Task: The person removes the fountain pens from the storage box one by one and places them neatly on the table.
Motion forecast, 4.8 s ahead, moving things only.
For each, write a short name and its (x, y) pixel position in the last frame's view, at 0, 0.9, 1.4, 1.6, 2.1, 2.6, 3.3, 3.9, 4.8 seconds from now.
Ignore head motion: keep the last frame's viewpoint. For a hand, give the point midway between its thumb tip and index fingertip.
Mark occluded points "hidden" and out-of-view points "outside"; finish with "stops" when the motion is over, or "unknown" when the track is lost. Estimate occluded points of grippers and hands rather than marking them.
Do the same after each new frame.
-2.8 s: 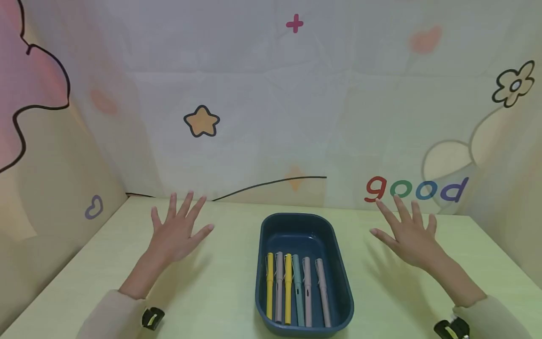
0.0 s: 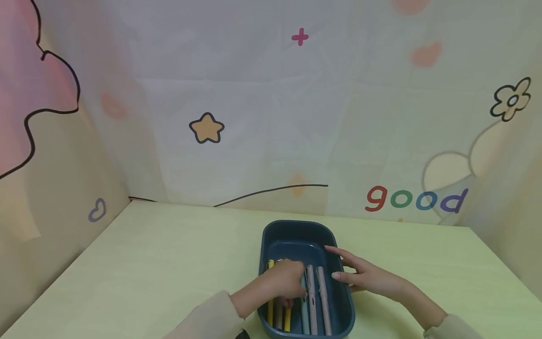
teal fountain pen: (304, 301) (302, 300) (301, 290) (301, 285) (291, 266) (269, 243) (238, 237) (236, 239) (242, 241)
left hand: (303, 283) (306, 276) (308, 276) (306, 269) (296, 255) (275, 232) (245, 226) (245, 227) (248, 231)

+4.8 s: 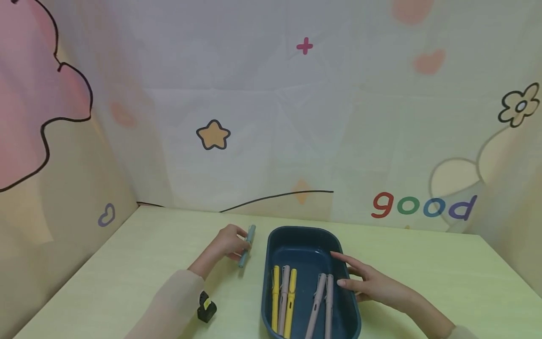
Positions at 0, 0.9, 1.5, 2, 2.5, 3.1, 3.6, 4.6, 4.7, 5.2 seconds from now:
left hand: (254, 236) (251, 243) (251, 243) (250, 246) (249, 235) (287, 246) (311, 265) (319, 298) stops

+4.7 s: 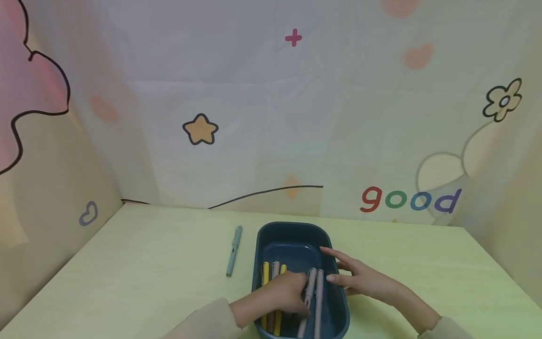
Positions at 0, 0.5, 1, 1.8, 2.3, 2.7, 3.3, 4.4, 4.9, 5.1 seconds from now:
pale pink fountain pen: (307, 302) (305, 299) (304, 291) (290, 266) (266, 250) (245, 241) (226, 235) (223, 247) stops
left hand: (309, 296) (307, 293) (308, 281) (294, 256) (271, 240) (251, 232) (233, 227) (230, 239) stops

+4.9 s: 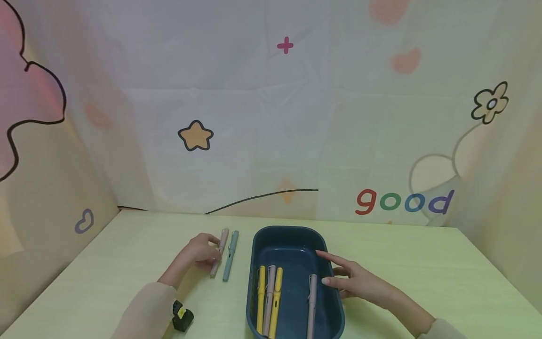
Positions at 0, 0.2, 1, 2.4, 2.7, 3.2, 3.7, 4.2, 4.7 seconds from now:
pale pink fountain pen: (313, 306) (313, 306) (313, 306) (313, 306) (313, 306) (312, 306) (308, 306) (307, 305) (299, 291)
left hand: (226, 245) (226, 246) (226, 239) (306, 275) (314, 286) (312, 294) (310, 297) (310, 301) (305, 280)

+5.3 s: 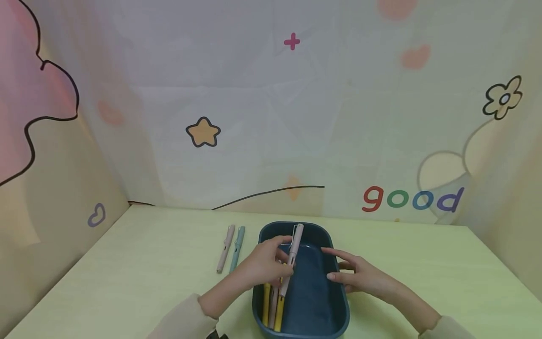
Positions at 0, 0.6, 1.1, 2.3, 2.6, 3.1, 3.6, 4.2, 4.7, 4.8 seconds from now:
pale pink fountain pen: (291, 259) (257, 245) (229, 239) (213, 242) (213, 244) stops
left hand: (295, 249) (263, 233) (236, 231) (221, 233) (221, 236) (220, 240) (219, 241) (216, 235) (239, 240) (246, 242)

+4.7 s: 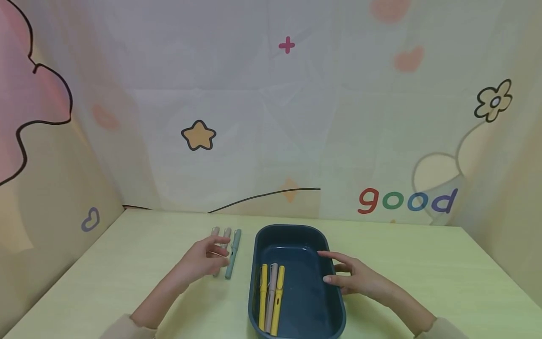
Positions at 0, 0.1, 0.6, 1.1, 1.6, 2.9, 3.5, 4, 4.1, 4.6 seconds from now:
yellow fountain pen: (278, 300) (278, 300) (278, 300) (278, 300) (278, 302) (286, 291) (289, 276) (281, 260) (277, 258) (240, 246)
left hand: (235, 244) (242, 245) (273, 253) (290, 267) (285, 281) (290, 283) (296, 263) (287, 246) (283, 243) (249, 233)

